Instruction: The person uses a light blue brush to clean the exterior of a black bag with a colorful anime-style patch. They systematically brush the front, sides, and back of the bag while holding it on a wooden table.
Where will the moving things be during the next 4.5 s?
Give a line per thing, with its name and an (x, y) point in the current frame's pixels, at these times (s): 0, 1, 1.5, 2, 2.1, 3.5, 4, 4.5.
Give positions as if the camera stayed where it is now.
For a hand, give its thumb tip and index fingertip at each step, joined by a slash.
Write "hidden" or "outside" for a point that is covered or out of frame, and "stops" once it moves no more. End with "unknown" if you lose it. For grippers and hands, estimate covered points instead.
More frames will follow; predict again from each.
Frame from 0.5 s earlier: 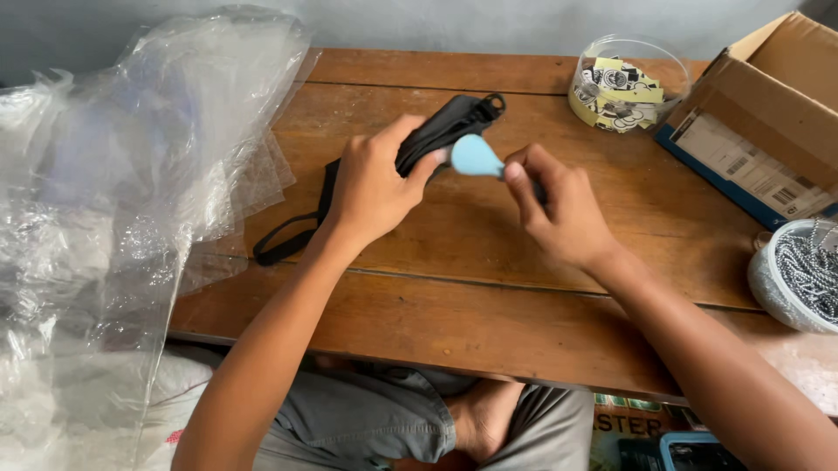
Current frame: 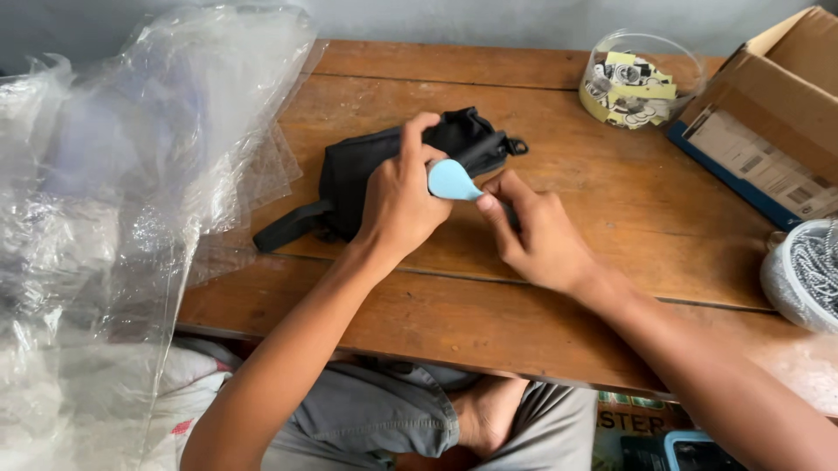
black zippered pouch with strap: (393, 165) (387, 164) (439, 189) (465, 156) (476, 149) (497, 146) (502, 165) (495, 162)
light blue brush: (471, 191) (561, 125) (554, 133) (581, 108) (588, 108) (587, 112) (598, 109) (590, 118)
left hand: (445, 185)/(435, 121) (472, 201)/(453, 163) (449, 227)/(459, 245) (394, 193)/(383, 215) (387, 184)/(401, 197) (518, 219)/(509, 199) (482, 227)/(486, 192) (487, 186)/(481, 186)
right hand: (485, 201)/(485, 206) (570, 134)/(578, 137) (523, 167)/(542, 164) (523, 151)/(553, 156) (524, 156)/(557, 152) (528, 148)/(555, 148) (521, 164)/(567, 149) (523, 152)/(552, 152)

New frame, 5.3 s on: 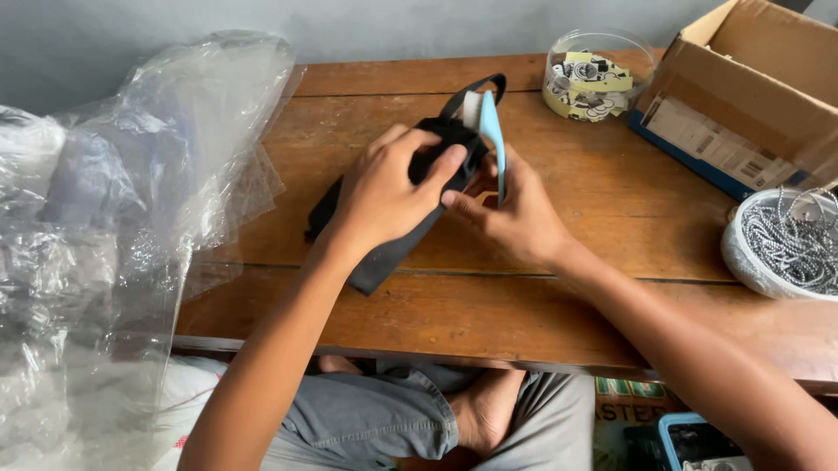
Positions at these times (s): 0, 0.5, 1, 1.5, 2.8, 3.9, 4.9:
black zippered pouch with strap: (395, 203) (391, 208) (393, 210) (421, 181) (390, 164) (392, 130) (380, 143)
light blue brush: (495, 140) (512, 131) (517, 127) (543, 109) (504, 133) (506, 128) (470, 179)
left hand: (461, 154)/(439, 144) (448, 152)/(445, 162) (439, 150)/(427, 160) (398, 222)/(383, 203) (361, 191)/(376, 196) (393, 164)/(398, 162) (435, 201)/(404, 187)
right hand: (436, 192)/(484, 169) (458, 170)/(494, 169) (458, 183)/(502, 170) (482, 151)/(524, 147) (500, 146)/(515, 148) (476, 169)/(518, 152) (465, 205)/(483, 200)

